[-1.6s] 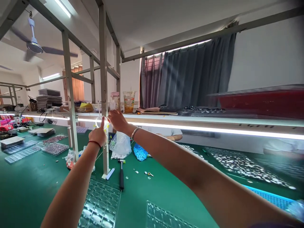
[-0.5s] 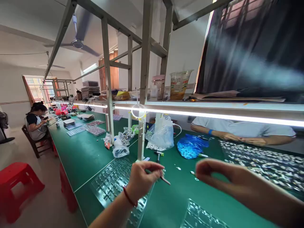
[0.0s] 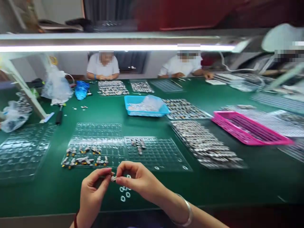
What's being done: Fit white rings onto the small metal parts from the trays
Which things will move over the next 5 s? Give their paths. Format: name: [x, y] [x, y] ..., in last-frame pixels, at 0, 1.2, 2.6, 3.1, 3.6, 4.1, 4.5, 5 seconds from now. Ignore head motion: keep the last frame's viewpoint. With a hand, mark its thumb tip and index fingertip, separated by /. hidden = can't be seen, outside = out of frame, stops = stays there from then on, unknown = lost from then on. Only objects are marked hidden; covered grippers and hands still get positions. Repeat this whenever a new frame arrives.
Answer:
small white and metal earbud part: [114, 177] [148, 197] [160, 205] [163, 206] [172, 221] [164, 208] [151, 195] [155, 195]
left hand: [110, 177]/[111, 172] [144, 202]/[144, 193] [157, 212]/[161, 209] [157, 211]/[163, 214] [176, 221]/[165, 220] [159, 205]/[166, 207] [150, 188]/[144, 188] [155, 190]/[147, 187]
right hand: [113, 180]/[117, 180] [151, 201]/[155, 201] [167, 210]/[165, 207] [166, 212]/[169, 208] outside/[172, 213] [164, 210]/[168, 197] outside outside/[166, 226]

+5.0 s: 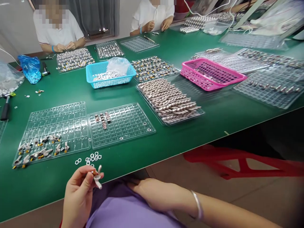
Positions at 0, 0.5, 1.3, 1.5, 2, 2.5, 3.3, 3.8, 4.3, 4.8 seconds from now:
small white and metal earbud part: [97, 177] [103, 171] [109, 170] [109, 173] [109, 174] [112, 172] [109, 170] [114, 177] [114, 175] [112, 175]
left hand: [95, 173]/[93, 170] [101, 171]/[99, 169] [104, 172]/[104, 165] [105, 173]/[105, 167] [102, 166]/[102, 164] [109, 173]/[104, 173] [111, 172]/[107, 174] [112, 180]/[115, 175] [106, 178]/[113, 173] [106, 179]/[114, 171]
right hand: [133, 192]/[127, 190] [110, 176]/[105, 177] [112, 176]/[111, 168] [112, 181]/[113, 170] [114, 184]/[110, 174] [114, 182]/[114, 170] [108, 180]/[112, 174] [117, 173]/[114, 174] [117, 180]/[116, 175] [117, 176]/[111, 175]

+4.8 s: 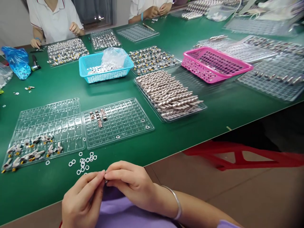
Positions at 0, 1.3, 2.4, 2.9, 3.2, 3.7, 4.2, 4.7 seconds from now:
small white and metal earbud part: [106, 180] [106, 187] stops
left hand: [99, 184]/[108, 176] [107, 190]/[109, 209] [107, 192]/[110, 213] [108, 192]/[110, 211] [106, 194]/[105, 212] [105, 191]/[105, 211] [107, 191]/[107, 208] [107, 190]/[108, 204]
right hand: [111, 181]/[104, 181] [111, 189]/[106, 189] [114, 189]/[106, 191] [114, 190]/[107, 192] [114, 190]/[106, 194] stops

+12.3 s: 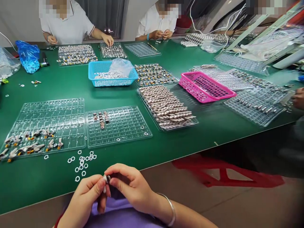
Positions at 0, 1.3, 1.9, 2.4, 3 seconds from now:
small white and metal earbud part: [106, 181] [106, 180] [107, 182] [108, 184] [108, 190]
left hand: [107, 179]/[109, 197] [109, 179]/[107, 198] [111, 183]/[106, 202] [108, 188]/[103, 206] [110, 193]/[105, 216]
right hand: [109, 181]/[104, 177] [110, 183]/[107, 180] [113, 183]/[108, 183] [115, 185]/[108, 187] [116, 191]/[108, 193]

